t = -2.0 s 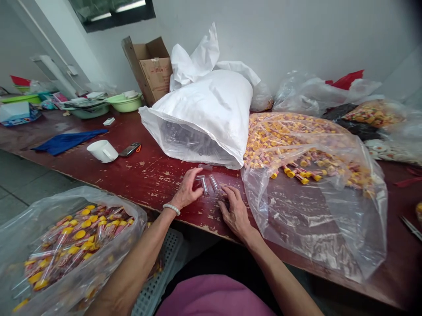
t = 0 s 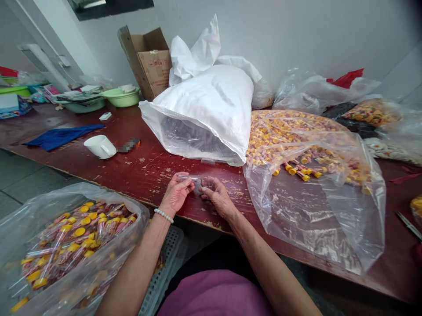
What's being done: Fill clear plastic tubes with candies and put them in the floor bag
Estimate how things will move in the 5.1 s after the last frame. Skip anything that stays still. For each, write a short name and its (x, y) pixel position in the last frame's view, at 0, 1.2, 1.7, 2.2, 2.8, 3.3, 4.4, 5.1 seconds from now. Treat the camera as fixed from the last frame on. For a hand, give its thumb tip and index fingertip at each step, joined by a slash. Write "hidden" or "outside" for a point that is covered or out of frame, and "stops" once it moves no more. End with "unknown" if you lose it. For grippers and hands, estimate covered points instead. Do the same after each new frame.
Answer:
bunch of clear plastic tubes: (196, 183) (227, 190) (223, 188) (204, 183) (201, 179) (192, 174) (202, 179) (197, 177)
left hand: (191, 179)/(188, 175) (217, 203)/(231, 196) (226, 191)/(228, 186) (211, 196)/(218, 181) (198, 181)/(201, 177) (199, 178)/(197, 168) (204, 184)/(206, 166) (204, 178)/(201, 169)
right hand: (200, 187)/(204, 181) (236, 184)/(238, 179) (227, 185)/(228, 175) (208, 184)/(204, 172) (207, 174)/(202, 170) (219, 155)/(221, 149) (212, 175)/(204, 168) (199, 172)/(199, 165)

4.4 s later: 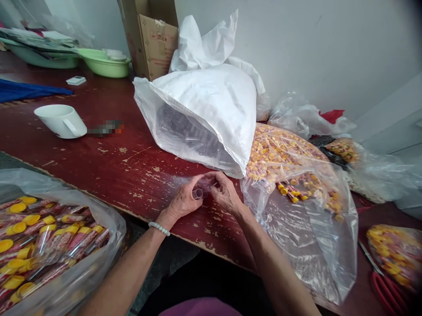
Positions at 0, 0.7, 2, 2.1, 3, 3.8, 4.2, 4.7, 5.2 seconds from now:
bunch of clear plastic tubes: (200, 190) (194, 187) (202, 192) (203, 194) (202, 189) (225, 210) (223, 210) (224, 207) (223, 205)
left hand: (201, 195)/(206, 175) (202, 189)/(200, 177) (207, 206)/(210, 190) (209, 208)/(210, 192) (212, 203)/(207, 186) (230, 225)/(233, 208) (229, 224)/(232, 208) (230, 221)/(231, 204) (232, 222)/(231, 202)
right hand: (214, 187)/(205, 178) (200, 182)/(198, 172) (217, 185)/(214, 175) (216, 187)/(213, 178) (278, 193)/(279, 187) (252, 203)/(238, 195) (259, 203)/(248, 187) (248, 213)/(238, 195) (280, 208)/(277, 204)

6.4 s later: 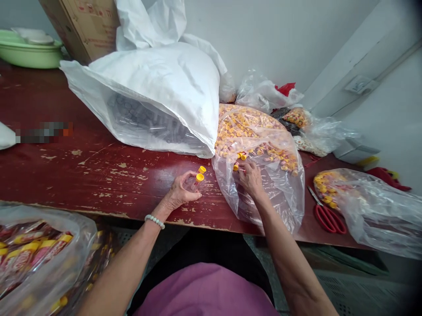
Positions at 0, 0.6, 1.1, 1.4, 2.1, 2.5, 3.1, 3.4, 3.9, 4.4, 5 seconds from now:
pink candy with yellow cap: (241, 167) (213, 186) (202, 186) stops
pink candy with yellow cap: hidden (249, 166) (249, 166) (247, 166) (212, 177) (196, 183) (195, 183) (197, 183) (196, 186) (196, 183) (197, 183)
pink candy with yellow cap: hidden hidden hidden hidden hidden hidden (235, 167) (240, 161) (191, 179) stops
right hand: (241, 171)/(237, 168) (207, 189)/(207, 180) (217, 194)/(202, 181) (248, 169)/(245, 163) (217, 180)/(217, 170) (207, 184)/(204, 176) (232, 168)/(233, 165) (235, 162)/(234, 161) (196, 172)/(191, 168) (237, 155)/(231, 157) (237, 159)/(235, 158)

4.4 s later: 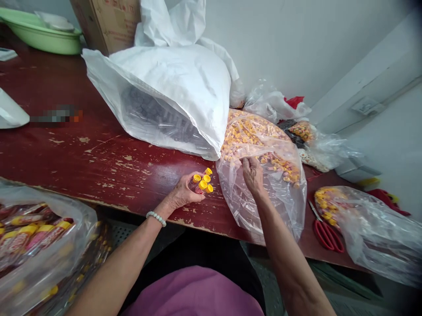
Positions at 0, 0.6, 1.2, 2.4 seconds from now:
right hand: (244, 161)/(237, 163) (243, 165)/(241, 163) (199, 185)/(198, 179) (225, 180)/(225, 185)

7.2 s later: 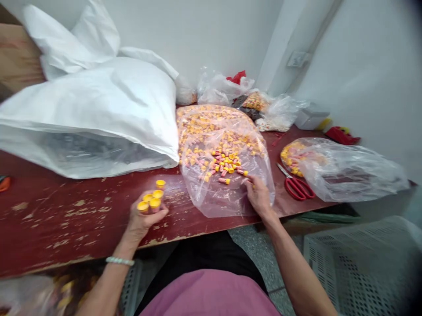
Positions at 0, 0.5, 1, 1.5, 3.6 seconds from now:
bunch of clear plastic tubes: (151, 205) (165, 213) (162, 209) (154, 213) outside
pink candy with yellow cap: (160, 184) (174, 192) (170, 189) (162, 193) hidden
pink candy with yellow cap: (158, 194) (172, 203) (168, 196) (158, 199) hidden
pink candy with yellow cap: (155, 203) (169, 213) (166, 205) (153, 207) hidden
pink candy with yellow cap: (148, 198) (162, 207) (158, 200) hidden hidden
pink candy with yellow cap: (142, 206) (157, 215) (154, 208) (143, 211) hidden
pink candy with yellow cap: (244, 174) (187, 206) (172, 208) (165, 210) hidden
left hand: (167, 207)/(160, 193) (178, 220)/(172, 201) (176, 216)/(172, 200) (169, 222)/(166, 206) outside
right hand: (247, 181)/(244, 177) (177, 211)/(175, 200) (188, 217)/(169, 208) (167, 228)/(161, 206) (159, 230)/(159, 220)

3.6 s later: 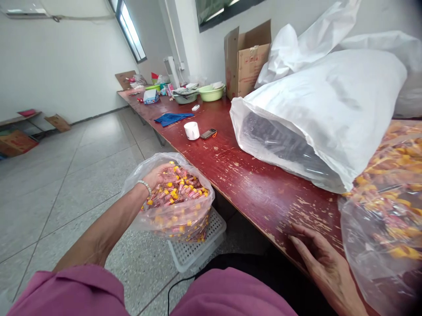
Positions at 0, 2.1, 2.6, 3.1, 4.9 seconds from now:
left hand: (178, 167)/(176, 168) (181, 181)/(182, 180) (184, 177)/(189, 177) (196, 184)/(197, 188) (179, 170)/(180, 171)

